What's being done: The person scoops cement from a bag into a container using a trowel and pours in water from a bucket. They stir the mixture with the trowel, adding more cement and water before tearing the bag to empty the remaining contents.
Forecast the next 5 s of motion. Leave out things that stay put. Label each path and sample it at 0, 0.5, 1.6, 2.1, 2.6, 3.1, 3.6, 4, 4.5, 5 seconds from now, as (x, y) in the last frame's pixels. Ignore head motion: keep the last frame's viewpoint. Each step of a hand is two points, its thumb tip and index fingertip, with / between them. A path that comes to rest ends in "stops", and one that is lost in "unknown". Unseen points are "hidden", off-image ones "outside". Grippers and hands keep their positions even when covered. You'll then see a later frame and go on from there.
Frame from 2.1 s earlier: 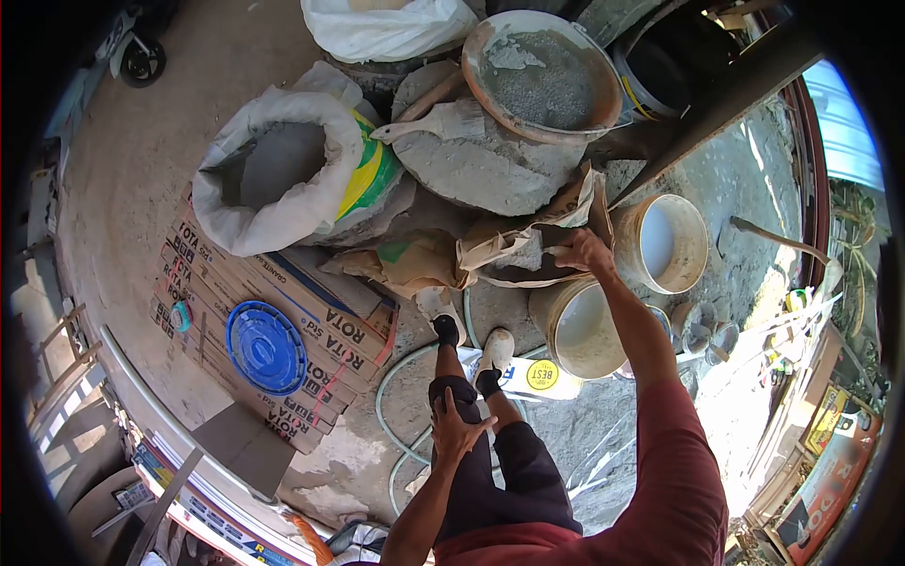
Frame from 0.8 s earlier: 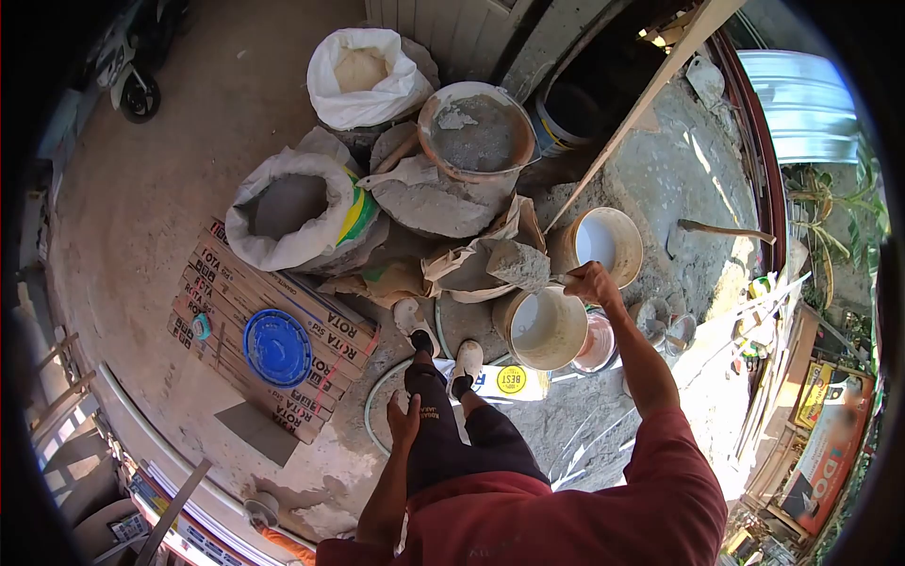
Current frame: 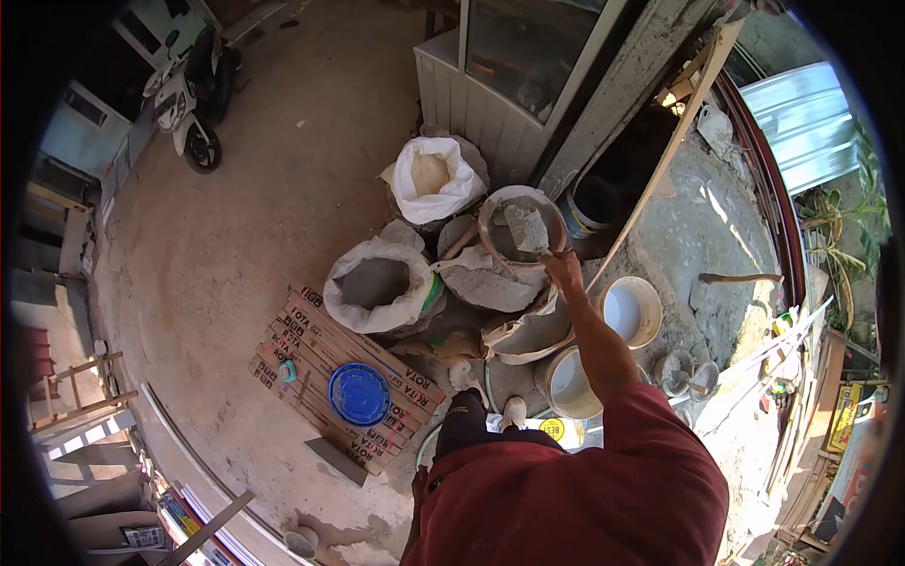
trowel with wooden handle: (530, 232) (526, 231) (523, 230) (534, 236) (589, 315) (557, 312) (539, 317) (540, 320) (536, 328) (531, 336)
left hand: (422, 462)/(426, 465) (413, 461)/(416, 465) (406, 445)/(403, 445) (411, 446)/(412, 445) (482, 422)/(456, 411) (518, 431)/(477, 420) (519, 426)/(482, 417) (520, 426)/(485, 418) stops
right hand: (543, 253)/(546, 261) (525, 249)/(528, 258) (522, 243)/(520, 258) (539, 239)/(529, 250) (611, 323)/(606, 333) (563, 325)/(564, 320) (558, 314)/(542, 301) (553, 325)/(548, 316) (538, 336)/(536, 327) (539, 341)/(540, 328)

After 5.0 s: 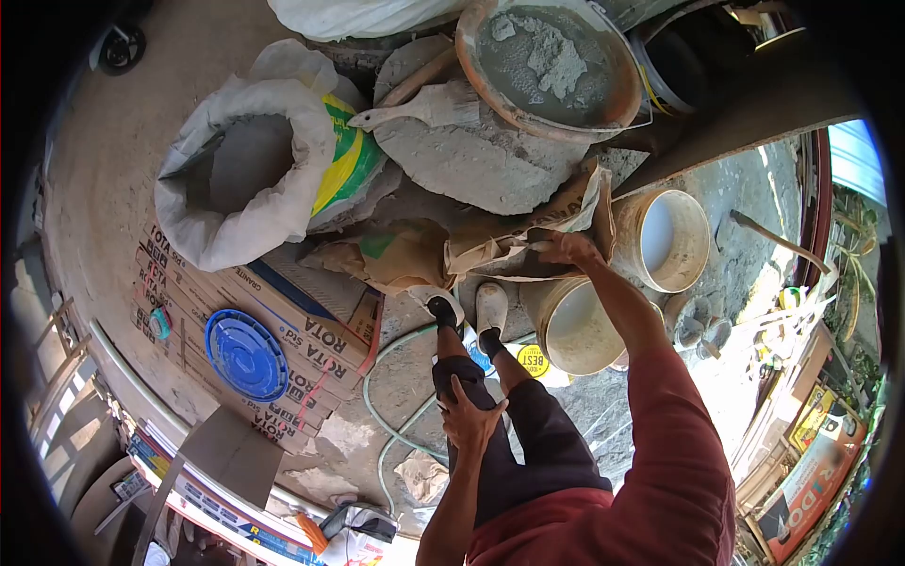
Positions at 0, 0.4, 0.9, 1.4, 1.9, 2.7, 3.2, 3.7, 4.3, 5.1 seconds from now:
trowel with wooden handle: (529, 248) (529, 245) (540, 246) (570, 257) (623, 213) (573, 79) (565, 74) (549, 94) (585, 61) (565, 70)
left hand: (503, 402)/(451, 376) (502, 397)/(451, 371) (497, 405)/(440, 377) (434, 444)/(392, 436) (402, 472)/(386, 467) (288, 446)/(304, 430) (274, 434)/(295, 419) (264, 428)/(284, 409) unknown
right hand: (541, 258)/(543, 236) (558, 248)/(557, 222) (590, 257)/(589, 238) (635, 288)/(635, 264) (709, 271)/(713, 266) (630, 113)/(644, 147) (602, 94)/(615, 125) (594, 81)/(596, 110) (644, 52)/(640, 82) (648, 106)/(642, 121)

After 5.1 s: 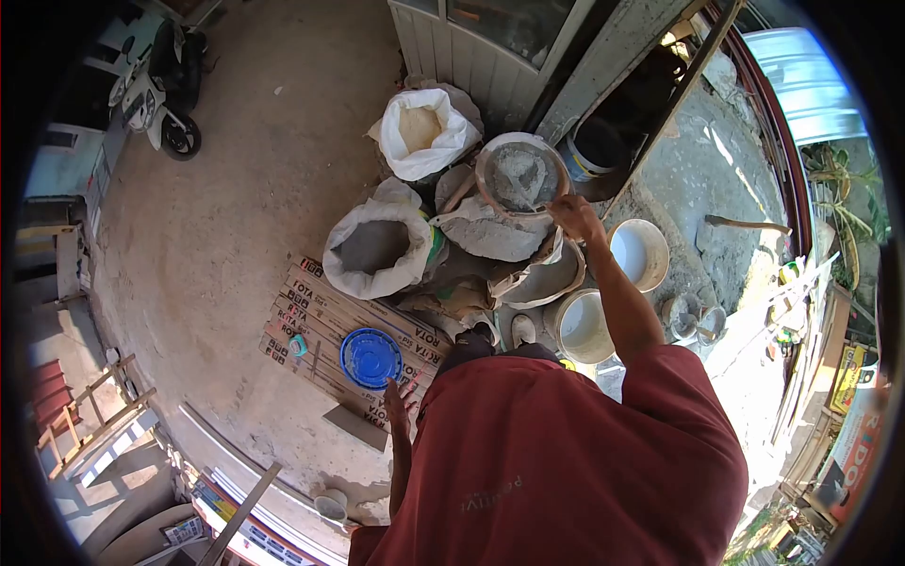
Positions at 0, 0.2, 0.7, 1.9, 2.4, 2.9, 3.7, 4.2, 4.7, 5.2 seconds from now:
trowel with wooden handle: (526, 184) (536, 196) (511, 251) (489, 232) stops
brown paper cement bag: (539, 276) (539, 276) (539, 276) (550, 272) (553, 269) (543, 274) (537, 294) (534, 295) (546, 286) (536, 295)
left hand: (388, 377)/(392, 377) (397, 376)/(400, 379) (456, 379)/(455, 378) (502, 299)/(494, 287) (490, 303)/(485, 302) (495, 292)/(491, 291) (509, 310)/(507, 310) (485, 308)/(478, 309) (465, 288)/(455, 289) (510, 299)/(504, 299)
right hand: (548, 203)/(553, 206) (558, 207)/(560, 214) (539, 259)/(541, 245) (522, 245)/(525, 231) (586, 262)/(598, 252) (583, 249)/(581, 251) (575, 256)/(578, 260) (584, 257)/(584, 251) (591, 250)/(589, 245) (589, 251)/(590, 251)

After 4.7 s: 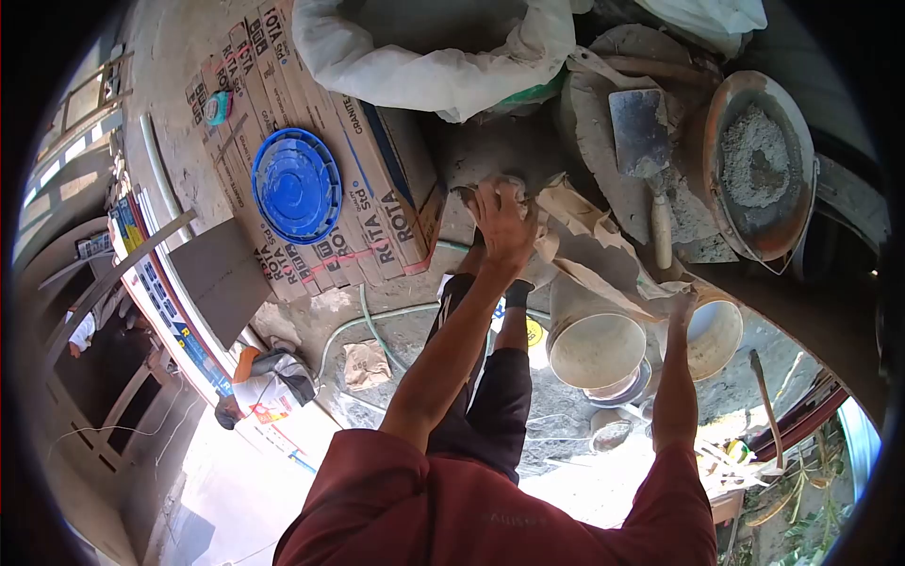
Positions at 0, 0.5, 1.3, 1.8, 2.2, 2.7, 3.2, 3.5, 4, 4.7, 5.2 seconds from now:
brown paper cement bag: (601, 255) (587, 260) (557, 274) (548, 279) (578, 262) (586, 261) (588, 252) stops
left hand: (529, 195)/(513, 186) (562, 247)/(555, 239) (552, 256)/(545, 248) (552, 249)/(545, 241) (557, 229)/(552, 220) (527, 221)/(514, 192) (427, 331)/(420, 314) (400, 378)/(396, 357) (410, 440)/(408, 429) (345, 451)/(347, 443) (342, 445)/(344, 432)
right hand: (684, 290)/(686, 280) (681, 287)/(680, 286) (656, 299)/(652, 306) (644, 321)/(645, 322) (649, 311)/(647, 305) (652, 343)/(665, 344) (560, 450)/(565, 445) (577, 446)/(577, 439) (636, 435)/(636, 424) (511, 490)/(515, 483) (518, 499)/(521, 492)

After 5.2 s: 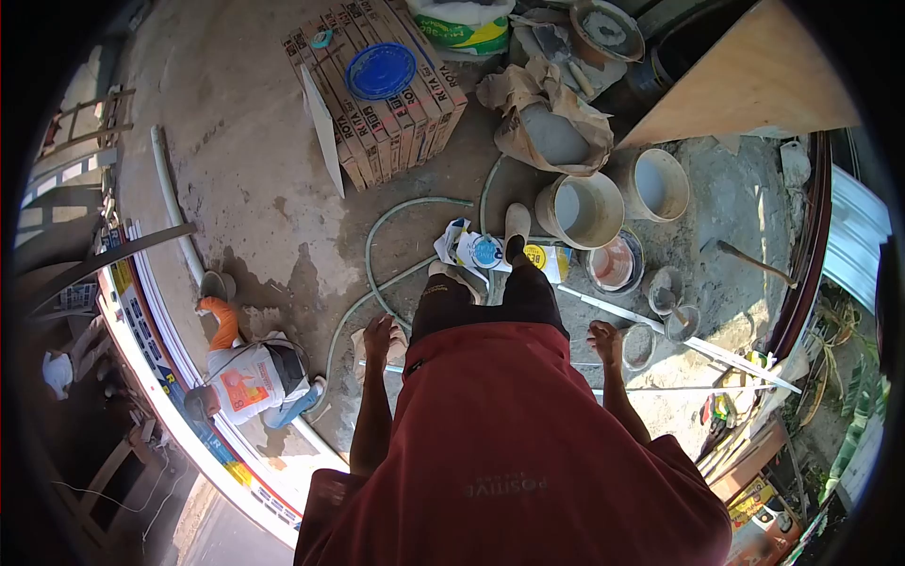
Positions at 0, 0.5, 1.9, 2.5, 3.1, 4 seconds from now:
green garden hose: (385, 216) (385, 216) (385, 216) (385, 216) (385, 216) (470, 264)
left hand: (389, 313)/(387, 309) (410, 269)/(407, 269) (535, 102)/(524, 103) (508, 121)/(498, 120) (650, 162)/(630, 164) (639, 171)/(639, 171)
right hand: (592, 322)/(591, 321) (628, 195)/(627, 193) (465, 275)/(458, 277) (563, 288)/(558, 291) (540, 255)/(535, 256) (511, 261)/(511, 266)

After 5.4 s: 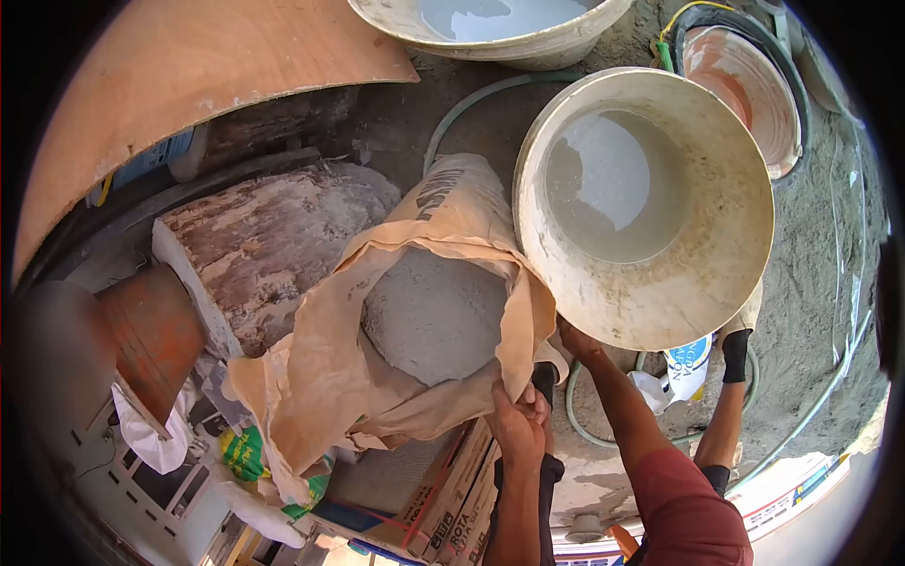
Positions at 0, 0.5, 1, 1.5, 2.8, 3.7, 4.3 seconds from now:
brown paper cement bag: (417, 304) (390, 284) (388, 309) (386, 374) (394, 418) (413, 356) (413, 356)
green garden hose: (573, 382) (591, 356) (587, 343) (533, 466) (533, 466) (490, 273) (580, 328)
left hand: (494, 375)/(518, 373) (436, 363)/(453, 384) (446, 381)/(463, 402) (445, 402)/(476, 403) (363, 464)/(362, 448) (508, 401)/(508, 392) (532, 380)/(534, 369)
right hand: (563, 317)/(565, 300) (581, 344)/(591, 325) (583, 359)/(597, 347) (270, 364)/(276, 311) (364, 381)/(357, 369) (503, 286)/(506, 272) (600, 342)/(600, 321)

